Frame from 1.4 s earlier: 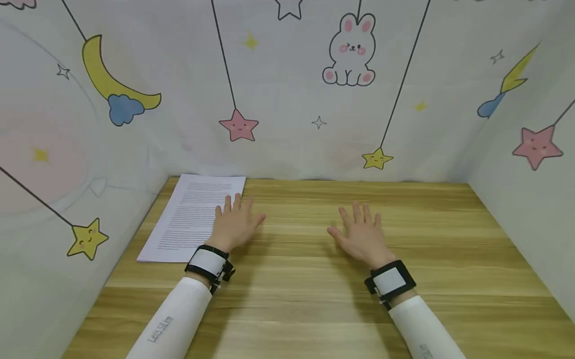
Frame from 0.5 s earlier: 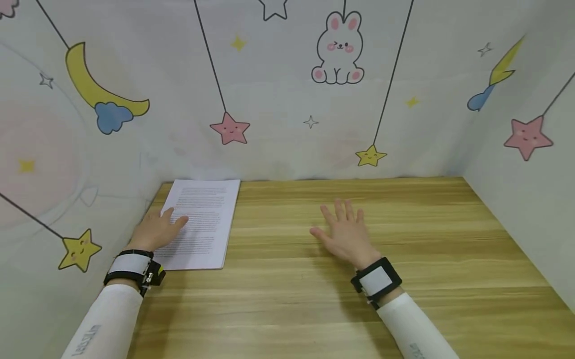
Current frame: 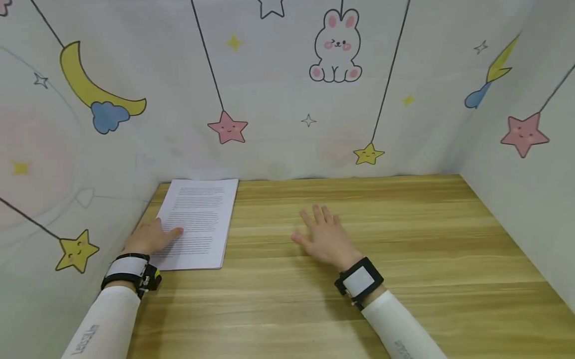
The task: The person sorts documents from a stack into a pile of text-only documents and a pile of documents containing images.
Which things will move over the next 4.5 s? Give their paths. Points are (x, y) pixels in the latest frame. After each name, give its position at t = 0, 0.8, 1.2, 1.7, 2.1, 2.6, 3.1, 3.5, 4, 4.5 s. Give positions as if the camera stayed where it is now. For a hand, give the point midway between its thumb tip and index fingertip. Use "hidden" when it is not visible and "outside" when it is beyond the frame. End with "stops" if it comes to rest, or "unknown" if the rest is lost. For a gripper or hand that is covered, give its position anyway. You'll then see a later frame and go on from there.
printed text sheet: (192, 221) (200, 221) (215, 222) (217, 222) (217, 223) (217, 223) (219, 221) (220, 219) (232, 208) (261, 202)
left hand: (167, 224) (191, 225) (204, 225) (188, 220) (189, 220) (187, 218) (194, 215) (202, 214) (212, 201) (239, 195)

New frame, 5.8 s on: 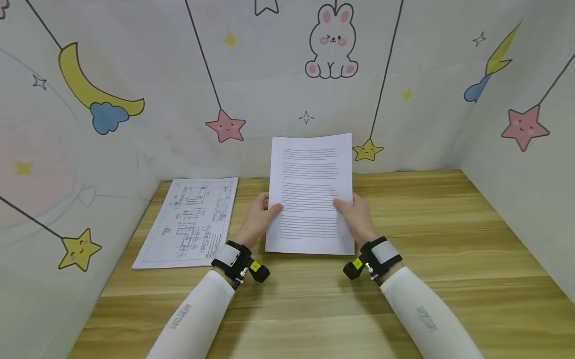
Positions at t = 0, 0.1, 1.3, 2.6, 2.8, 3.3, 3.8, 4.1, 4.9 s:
printed text sheet: (311, 193) (315, 193) (357, 196) (378, 212) (379, 213) (376, 215) (378, 216) (383, 215) (383, 215)
left hand: (275, 200) (279, 199) (317, 203) (343, 222) (343, 224) (342, 227) (341, 224) (338, 220) (273, 196)
right hand: (331, 197) (334, 197) (374, 195) (400, 210) (401, 211) (402, 206) (399, 209) (386, 202) (339, 199)

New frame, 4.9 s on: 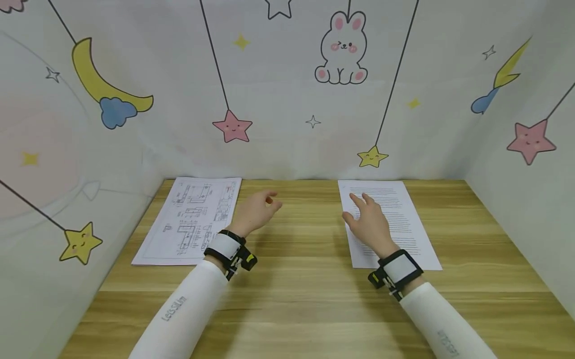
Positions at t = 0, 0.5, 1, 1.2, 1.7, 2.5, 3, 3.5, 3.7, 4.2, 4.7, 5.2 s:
technical drawing sheet: (190, 219) (190, 219) (191, 219) (192, 219) (198, 220) (203, 221) (203, 220) (203, 220) (203, 219) (203, 218) (206, 218) (222, 213)
left hand: (277, 198) (233, 204) (207, 218) (206, 219) (214, 221) (199, 218) (183, 223) (184, 228) (182, 230) (181, 229) (176, 222) (188, 211)
right hand: (342, 204) (323, 207) (307, 215) (302, 218) (286, 225) (269, 233) (265, 235) (262, 238) stops

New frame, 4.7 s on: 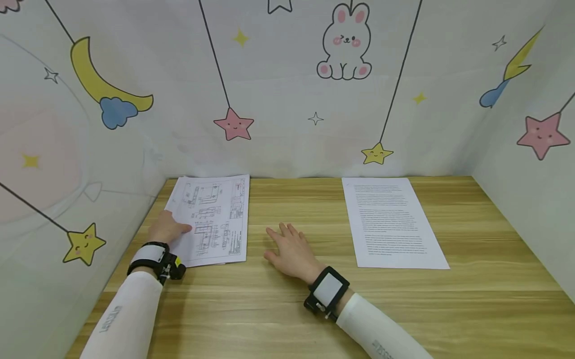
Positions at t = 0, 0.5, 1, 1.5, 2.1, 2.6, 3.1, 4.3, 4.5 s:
technical drawing sheet: (208, 217) (225, 212) (236, 204) (253, 204) (271, 203) (291, 205) (299, 214) (300, 220) (300, 220)
left hand: (179, 222) (190, 210) (202, 206) (221, 203) (239, 206) (258, 208) (268, 216) (267, 222) (267, 222)

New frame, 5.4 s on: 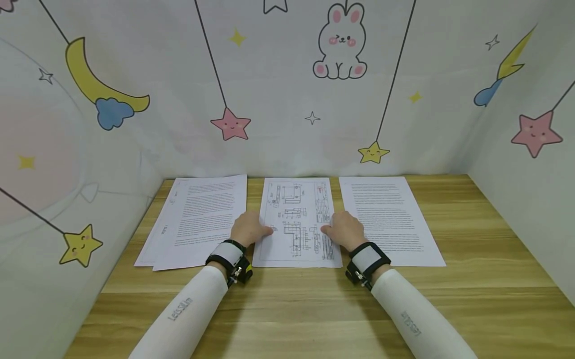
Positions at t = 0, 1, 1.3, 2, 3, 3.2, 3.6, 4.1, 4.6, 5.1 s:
printed text sheet: (205, 218) (205, 218) (205, 218) (205, 218) (207, 219) (208, 218) (207, 218) (209, 217) (210, 209) (219, 198)
left hand: (263, 227) (240, 206) (222, 204) (187, 214) (185, 228) (184, 225) (179, 224) (174, 225) (174, 212) (182, 202)
right hand: (321, 230) (308, 210) (303, 211) (287, 216) unknown

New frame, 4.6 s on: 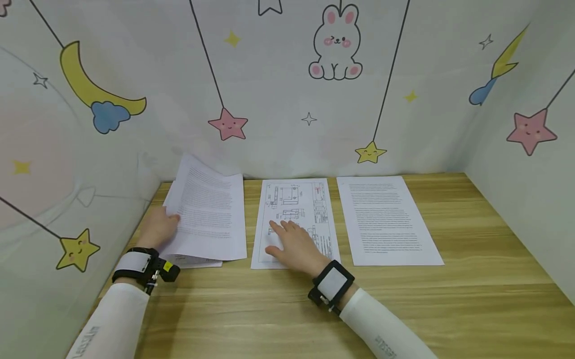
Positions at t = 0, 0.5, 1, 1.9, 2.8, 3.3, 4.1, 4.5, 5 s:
printed text sheet: (208, 211) (217, 200) (231, 190) (269, 190) (295, 195) (307, 199) (340, 194) (357, 196) (371, 202)
left hand: (171, 214) (180, 205) (196, 198) (237, 194) (263, 203) (273, 206) (302, 204) (319, 211) (332, 219)
right hand: (264, 234) (273, 219) (284, 209) (306, 197) (324, 197) (333, 204) (364, 202) (382, 200) (396, 201)

